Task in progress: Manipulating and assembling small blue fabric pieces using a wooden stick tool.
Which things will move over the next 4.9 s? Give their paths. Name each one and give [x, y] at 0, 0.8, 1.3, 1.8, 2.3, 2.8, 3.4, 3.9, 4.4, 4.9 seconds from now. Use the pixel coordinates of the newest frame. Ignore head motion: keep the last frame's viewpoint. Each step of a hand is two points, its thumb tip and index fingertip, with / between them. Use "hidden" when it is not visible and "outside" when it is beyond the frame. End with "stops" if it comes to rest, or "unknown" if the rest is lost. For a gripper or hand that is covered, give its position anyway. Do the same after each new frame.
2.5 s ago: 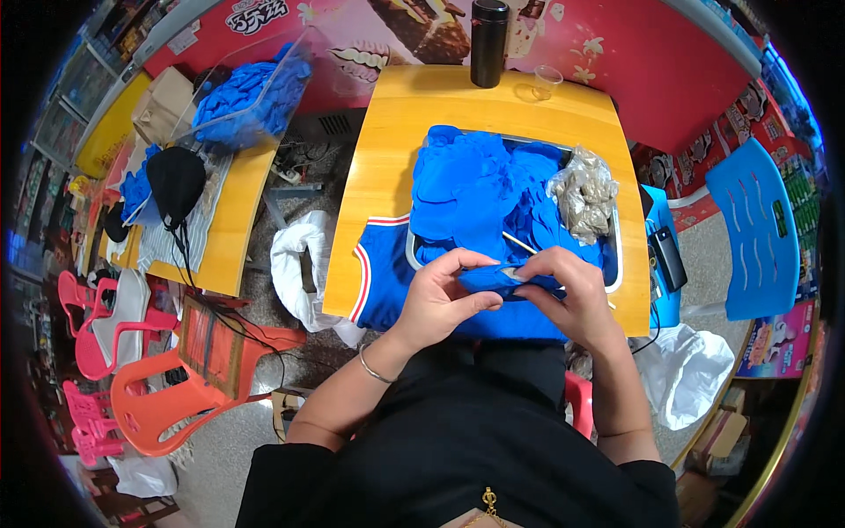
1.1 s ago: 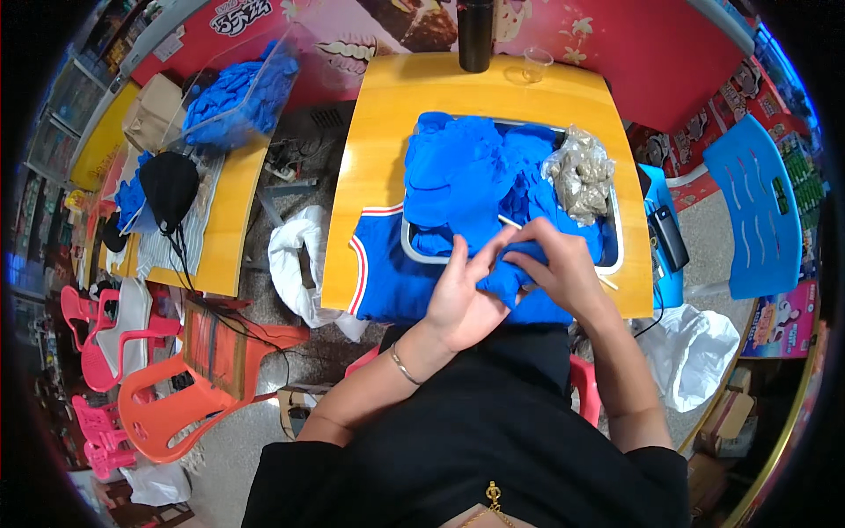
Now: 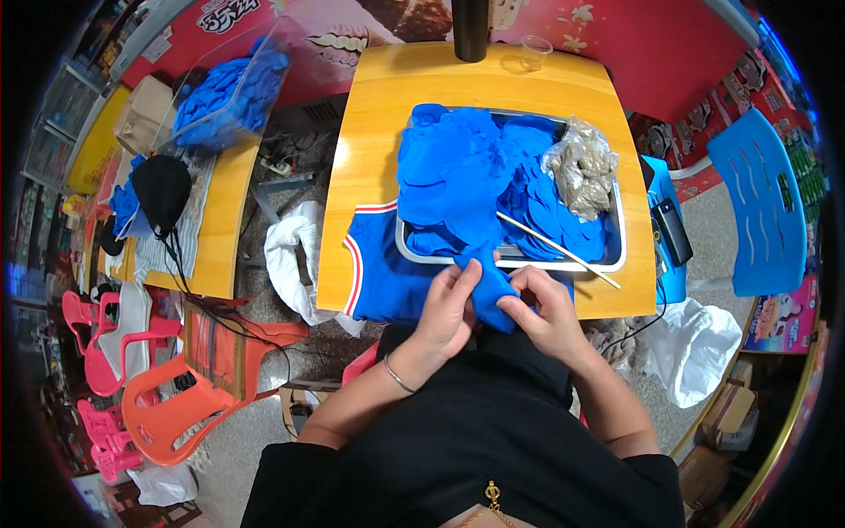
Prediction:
small blue fabric piece: [491, 290] [453, 271] [461, 272] [459, 272] [456, 277] [453, 282] [457, 282] [446, 285] [453, 285] [456, 286]
wooden stick: [558, 249] [535, 280] [518, 285] [505, 298] [503, 303] [503, 305] [503, 304] [499, 307] [502, 301] [497, 312]
left hand: [474, 258]/[492, 251] [424, 239]/[457, 217] [430, 243]/[461, 218] [439, 247]/[454, 215] [433, 246]/[459, 222] [429, 251]/[458, 226] [452, 263]/[462, 230] [433, 255]/[453, 229] [447, 265]/[452, 234] [431, 259]/[459, 233]
right hand: [505, 300]/[514, 292] [562, 286]/[549, 266] [537, 294]/[526, 273] [518, 307]/[509, 297] [514, 312]/[503, 306] [512, 311]/[504, 304] [510, 312]/[502, 308] [516, 315]/[506, 298] [514, 311]/[509, 295] [507, 317]/[497, 308]

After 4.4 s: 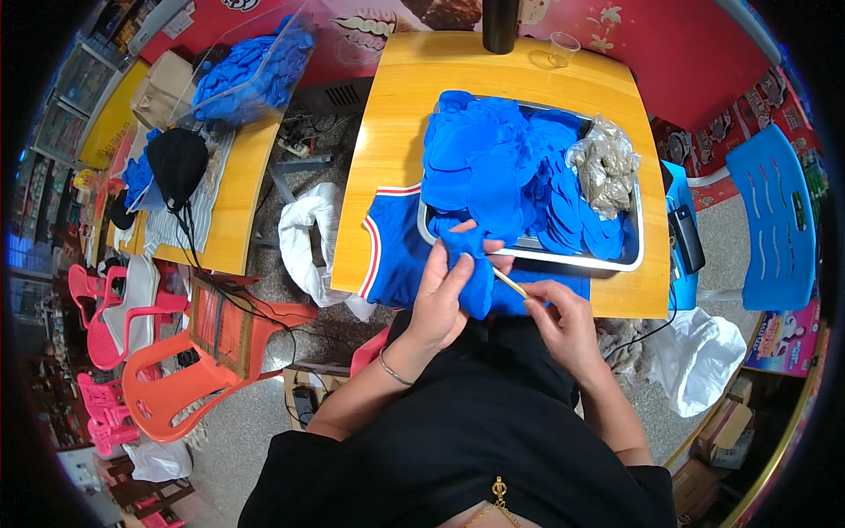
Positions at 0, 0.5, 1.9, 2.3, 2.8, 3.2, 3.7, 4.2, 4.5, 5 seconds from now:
small blue fabric piece: [474, 272] [477, 273] [478, 263] [478, 262] [467, 257] stops
wooden stick: [522, 292] [516, 302] [548, 289] [547, 293] [515, 280] [507, 289] [509, 287] [501, 285] [509, 271] [512, 264]
left hand: [470, 251]/[476, 220] [454, 243]/[483, 220] [463, 239]/[473, 219] [461, 237]/[473, 219] [439, 227]/[462, 213] [443, 227]/[461, 211] [445, 223]/[455, 215] [450, 226]/[459, 212] [447, 226]/[454, 208] [451, 226]/[464, 208]
right hand: [532, 303]/[528, 286] [525, 308]/[515, 299] [529, 278]/[521, 263] [523, 278]/[521, 265] [528, 288]/[523, 273] [512, 293]/[505, 279] [518, 294]/[509, 281] [508, 289]/[500, 276] [521, 283]/[515, 264] [526, 275]/[521, 258]

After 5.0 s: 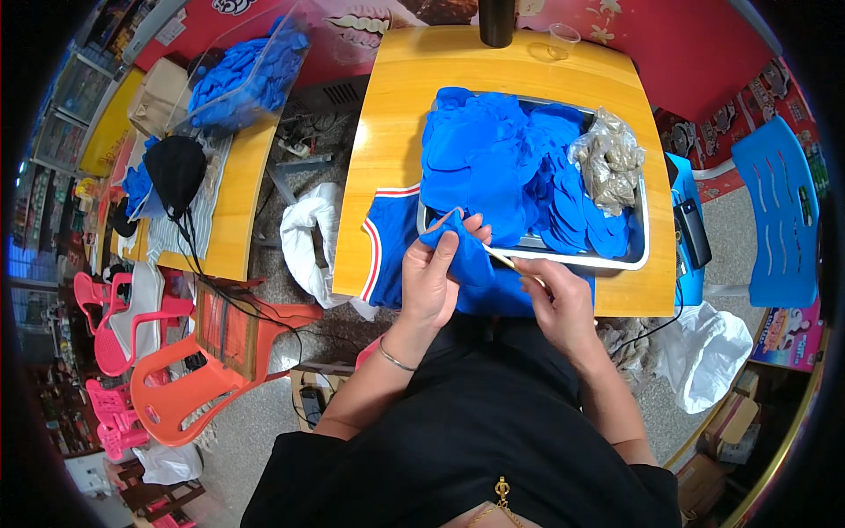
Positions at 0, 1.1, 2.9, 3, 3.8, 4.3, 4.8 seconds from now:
wooden stick: [515, 267] [515, 265] [492, 277] stops
left hand: [451, 229]/[465, 209] [450, 225]/[473, 213] [443, 224]/[444, 223] [443, 224]/[445, 223] [463, 238]/[451, 211] [465, 215]/[463, 204] [459, 221]/[458, 208]
right hand: [530, 277]/[525, 260] [532, 279]/[524, 261] [498, 281]/[492, 269] [498, 280]/[492, 269] unknown

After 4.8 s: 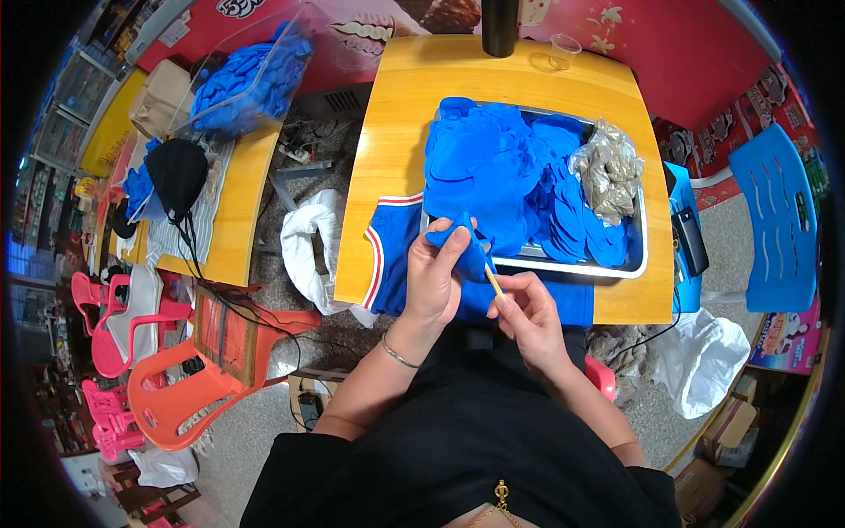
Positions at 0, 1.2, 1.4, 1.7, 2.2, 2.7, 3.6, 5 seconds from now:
small blue fabric piece: [470, 253] [482, 258] [484, 260] [504, 254] [554, 256] [573, 267] [538, 263] [524, 282]
wooden stick: [496, 286] [574, 211] stops
left hand: [463, 231]/[461, 217] [451, 229]/[468, 223] [461, 230]/[475, 226] [477, 235]/[492, 225] [515, 253]/[514, 243] [513, 253]/[527, 241] [467, 231]/[543, 227] [525, 290]/[537, 267]
right hand: [504, 293]/[499, 280] [543, 246]/[541, 225] [502, 277]/[513, 256] [509, 266]/[531, 259] [540, 260]/[563, 224] [578, 282]/[588, 238] [543, 258]/[539, 221] [562, 298]/[571, 284]

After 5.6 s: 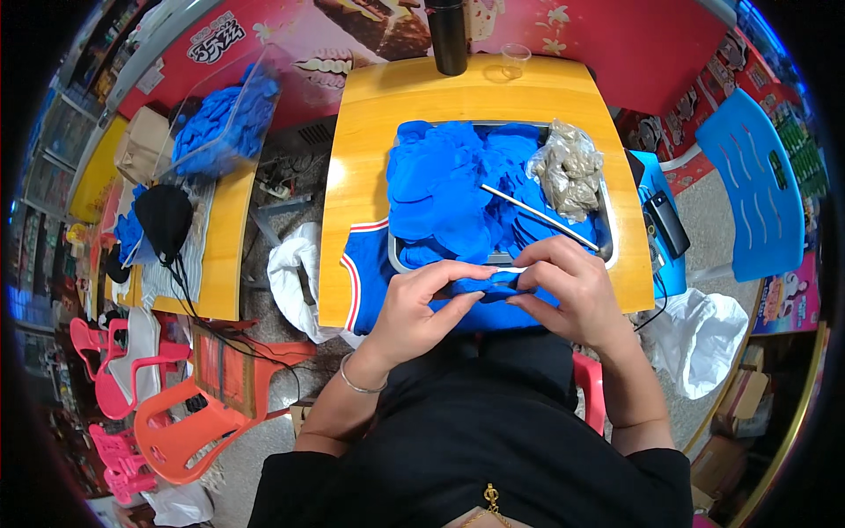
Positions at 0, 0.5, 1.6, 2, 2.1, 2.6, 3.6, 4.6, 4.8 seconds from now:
small blue fabric piece: [491, 286] [496, 287] [499, 314] [495, 330] [492, 331] [493, 314] [599, 283] [694, 329] [693, 302]
left hand: [481, 294]/[489, 269] [478, 294]/[483, 274] [481, 332]/[488, 318] [487, 335]/[483, 321] [484, 333]/[482, 319] [496, 314]/[493, 303] [536, 268]/[569, 277] unknown
right hand: [520, 298]/[535, 281] [517, 302]/[537, 284] [515, 333]/[532, 316] [514, 333]/[533, 319] [511, 327]/[525, 313] [514, 311]/[525, 303] [614, 290]/[622, 290] [681, 332]/[682, 331] [681, 309]/[683, 310]

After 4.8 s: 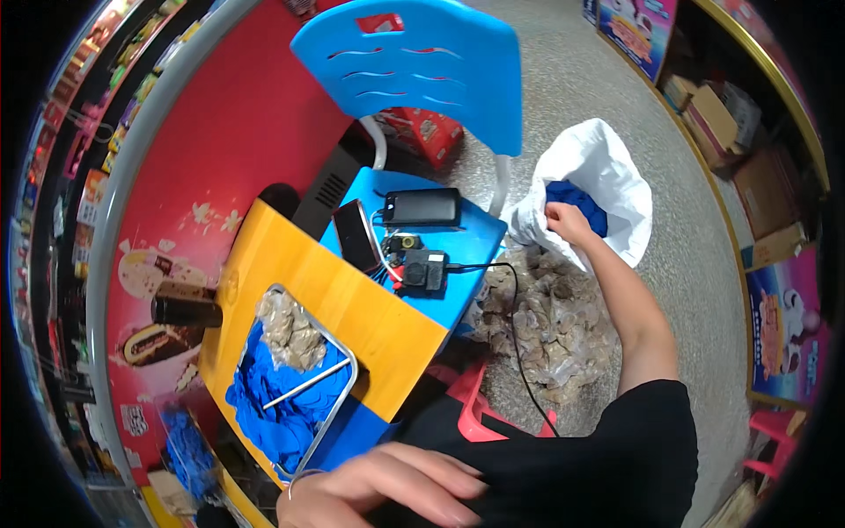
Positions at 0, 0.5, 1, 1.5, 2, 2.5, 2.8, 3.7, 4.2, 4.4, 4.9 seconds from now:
small blue fabric piece: [560, 198] [582, 211] hidden hidden hidden hidden hidden hidden hidden hidden hidden
small blue fabric piece: hidden hidden hidden [298, 430] [293, 440] [300, 447] [307, 454] [310, 462] [312, 466] [316, 464] [308, 445]
left hand: outside [284, 499]/[325, 448] [284, 445]/[279, 435] [292, 421]/[259, 411] [289, 441]/[271, 430] [310, 463]/[311, 460] [309, 467]/[315, 469] [325, 469]/[322, 463] [322, 465]/[320, 462] [328, 457]/[322, 456] [319, 447]/[314, 443]
right hand: [557, 220]/[561, 215] [588, 213]/[596, 212] [601, 194]/[599, 191] [324, 408]/[311, 401] [295, 430]/[299, 423] [303, 442]/[313, 444] [313, 450]/[325, 450] [331, 484]/[330, 466] [323, 457]/[323, 453] [320, 448]/[318, 444] [321, 449]/[318, 444]

